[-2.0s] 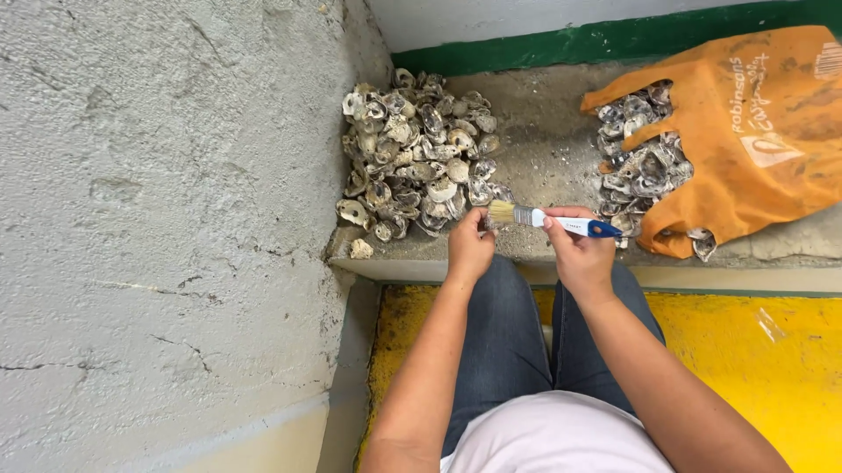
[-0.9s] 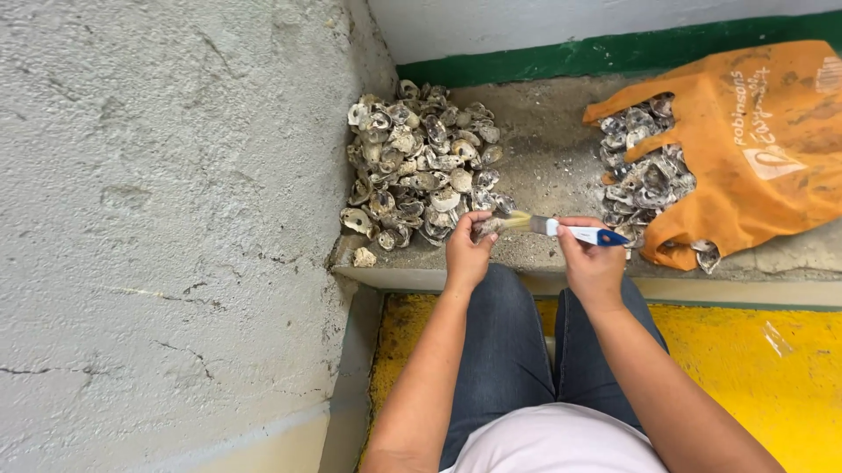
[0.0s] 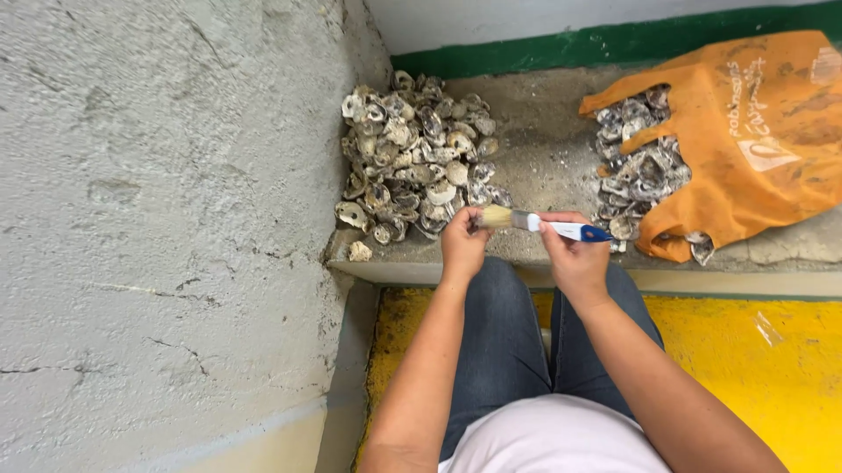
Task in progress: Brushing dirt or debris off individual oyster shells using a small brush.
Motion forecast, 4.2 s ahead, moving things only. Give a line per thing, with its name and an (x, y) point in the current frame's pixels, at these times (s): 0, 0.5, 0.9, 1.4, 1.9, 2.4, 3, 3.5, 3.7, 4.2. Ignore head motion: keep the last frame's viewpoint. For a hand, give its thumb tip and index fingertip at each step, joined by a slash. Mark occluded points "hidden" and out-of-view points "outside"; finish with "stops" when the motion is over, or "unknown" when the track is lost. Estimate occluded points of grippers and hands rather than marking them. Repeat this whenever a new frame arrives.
small brush with white and blue handle: (545, 223) (554, 224) (542, 229) (563, 222) (553, 219) (574, 218) (541, 237) (528, 244) (544, 239) (539, 240)
left hand: (490, 225)/(486, 213) (483, 226)/(482, 209) (479, 226)/(484, 212) (486, 223)/(483, 215) (488, 223)/(482, 214) (486, 220)/(480, 209) (463, 207)/(492, 211) stops
right hand: (539, 228)/(537, 220) (551, 225)/(552, 216) (541, 232)/(542, 224) (555, 223)/(555, 216) (552, 218)/(553, 212) (562, 218)/(561, 213) (528, 243)/(528, 231) (527, 248)/(529, 238) (537, 242)/(536, 234) (529, 248)/(529, 237)

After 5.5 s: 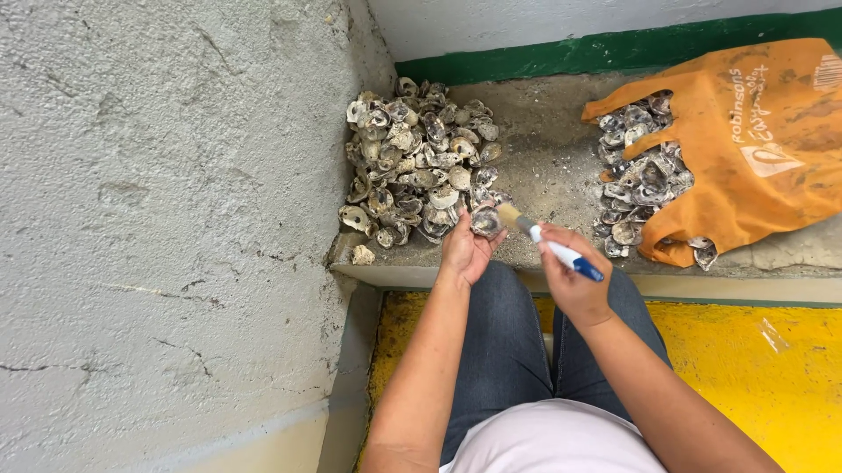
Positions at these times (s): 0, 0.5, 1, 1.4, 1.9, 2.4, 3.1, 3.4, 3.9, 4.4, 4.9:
small brush with white and blue handle: (547, 240) (535, 237) (543, 239) (538, 236) (545, 235) (576, 242) (558, 248) (555, 255) (595, 247) (568, 213) (537, 231)
large white oyster shell with dark mark: hidden hidden hidden hidden hidden hidden hidden hidden (543, 167) (496, 207) (491, 210)
left hand: (462, 206)/(491, 202) (466, 208)/(496, 203) (467, 208)/(496, 203) (471, 207)/(502, 205) (470, 208)/(494, 200) (466, 206)/(484, 204) (551, 169)/(552, 169) (590, 186)/(589, 181) (533, 182)/(531, 176) (484, 220)/(482, 214) (478, 223)/(478, 214)
right hand: (542, 242)/(544, 230) (527, 247)/(526, 236) (539, 238)/(539, 226) (535, 241)/(536, 230) (541, 238)/(541, 226) (571, 242)/(571, 234) (555, 249)/(557, 244) (544, 250)/(547, 241) (590, 250)/(596, 242) (559, 224)/(559, 215) (538, 234)/(537, 224)

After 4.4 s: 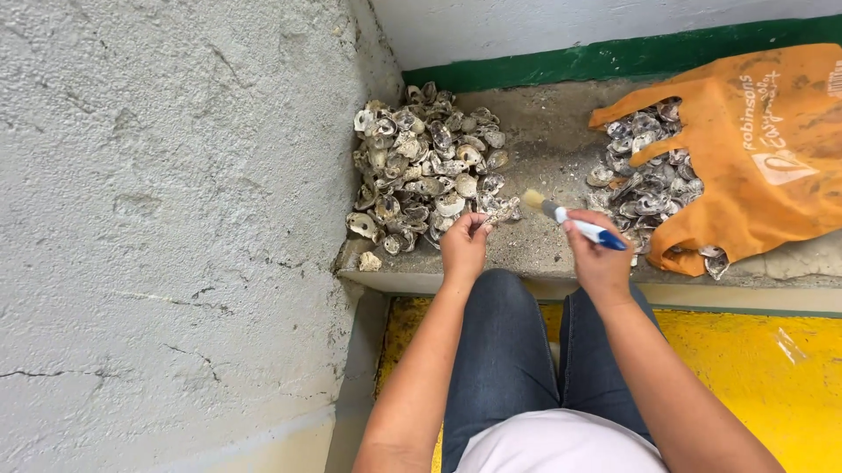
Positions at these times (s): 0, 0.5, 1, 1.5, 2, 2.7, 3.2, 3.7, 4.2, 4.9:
small brush with white and blue handle: (571, 219) (541, 237) (567, 220) (536, 241) (543, 240) (533, 247) (549, 229) (567, 224) (547, 237) (544, 230)
left hand: (488, 226)/(486, 220) (483, 229)/(483, 220) (483, 230)/(481, 225) (479, 229)/(482, 223) (472, 229)/(473, 221) (475, 230)/(476, 222) (473, 229)/(475, 219) (467, 233)/(468, 221) (471, 232)/(472, 224) (481, 232)/(483, 220)
right hand: (562, 231)/(562, 221) (541, 240)/(540, 230) (557, 230)/(558, 219) (535, 245)/(534, 234) (537, 246)/(536, 233) (529, 248)/(529, 237) (544, 237)/(543, 227) (562, 224)/(564, 215) (541, 243)/(540, 233) (537, 237)/(535, 228)

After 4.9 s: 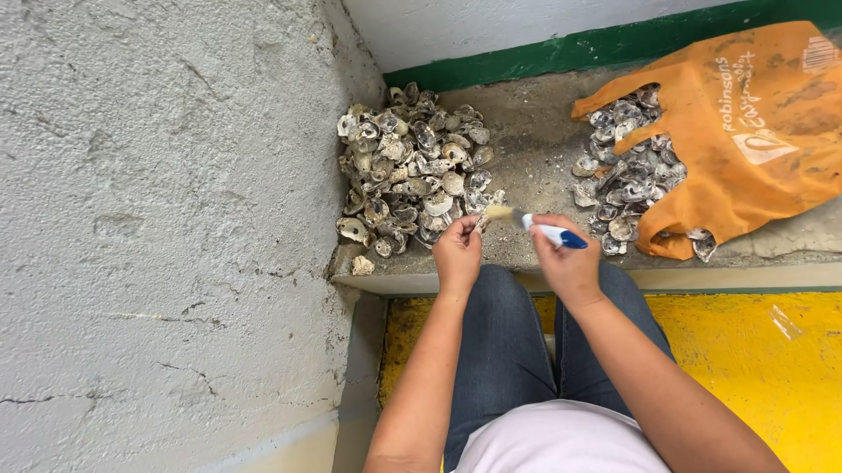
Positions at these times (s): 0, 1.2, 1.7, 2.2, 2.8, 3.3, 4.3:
small brush with white and blue handle: (537, 225) (522, 241) (560, 222) (530, 247) (556, 225) (535, 226) (529, 233)
right hand: (531, 232)/(528, 224) (519, 245)/(519, 232) (549, 232)/(548, 221) (530, 247)/(528, 237) (548, 234)/(546, 221) (535, 233)/(534, 221) (526, 235)/(525, 222)

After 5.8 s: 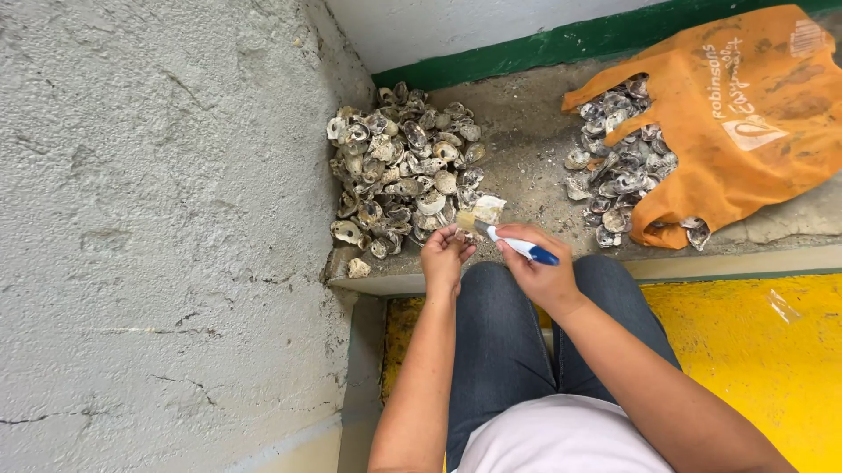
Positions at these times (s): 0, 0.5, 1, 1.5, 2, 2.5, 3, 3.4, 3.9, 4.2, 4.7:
small brush with white and blue handle: (507, 239) (549, 218) (519, 240) (531, 230) (532, 226) (517, 242) (534, 230) (523, 240) (534, 228) (533, 224) (521, 240)
left hand: (460, 233)/(461, 226) (471, 233)/(470, 227) (490, 235)/(477, 219) (484, 245)/(469, 213) (482, 242)/(462, 213) (489, 246)/(475, 215) (490, 244)/(475, 212) (487, 243)/(472, 209) (490, 244)/(471, 209) (493, 247)/(476, 217) (486, 238)/(470, 212)
right hand: (504, 243)/(502, 232) (540, 219)/(542, 213) (516, 242)/(515, 230) (522, 231)/(521, 220) (523, 235)/(523, 224) (517, 246)/(514, 234) (525, 239)/(522, 229) (518, 242)/(517, 232) (523, 237)/(522, 227) (523, 232)/(521, 220) (523, 241)/(523, 229)

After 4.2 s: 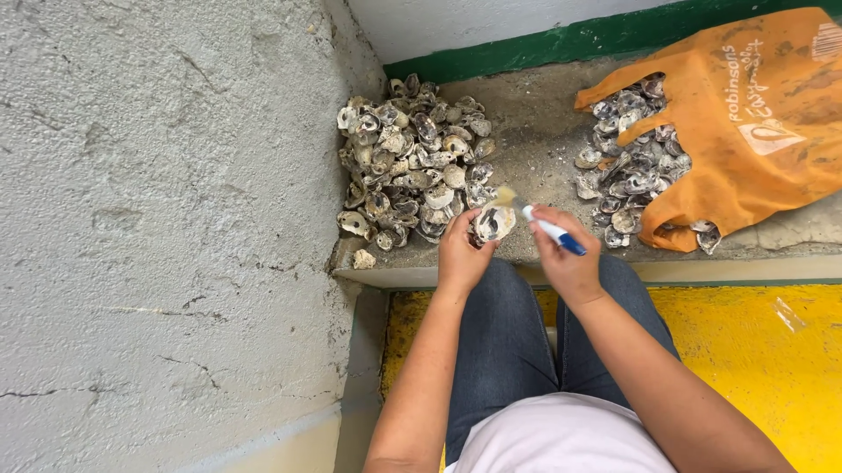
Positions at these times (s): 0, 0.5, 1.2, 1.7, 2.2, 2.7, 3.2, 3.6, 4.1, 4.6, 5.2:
small brush with white and blue handle: (539, 221) (527, 237) (534, 228) (533, 233) (546, 224) (529, 243) (550, 218) (547, 231) (547, 228) (523, 244) (523, 246)
large white oyster shell with dark mark: (493, 223) (490, 212) (488, 207) (491, 209) (489, 209) (497, 209) stops
right hand: (529, 229)/(527, 217) (529, 238)/(529, 226) (533, 230)/(532, 221) (531, 234)/(530, 224) (539, 230)/(539, 219) (523, 245)/(522, 236) (538, 229)/(535, 223) (540, 235)/(540, 222) (539, 233)/(538, 222) (523, 245)/(521, 235) (523, 245)/(522, 235)

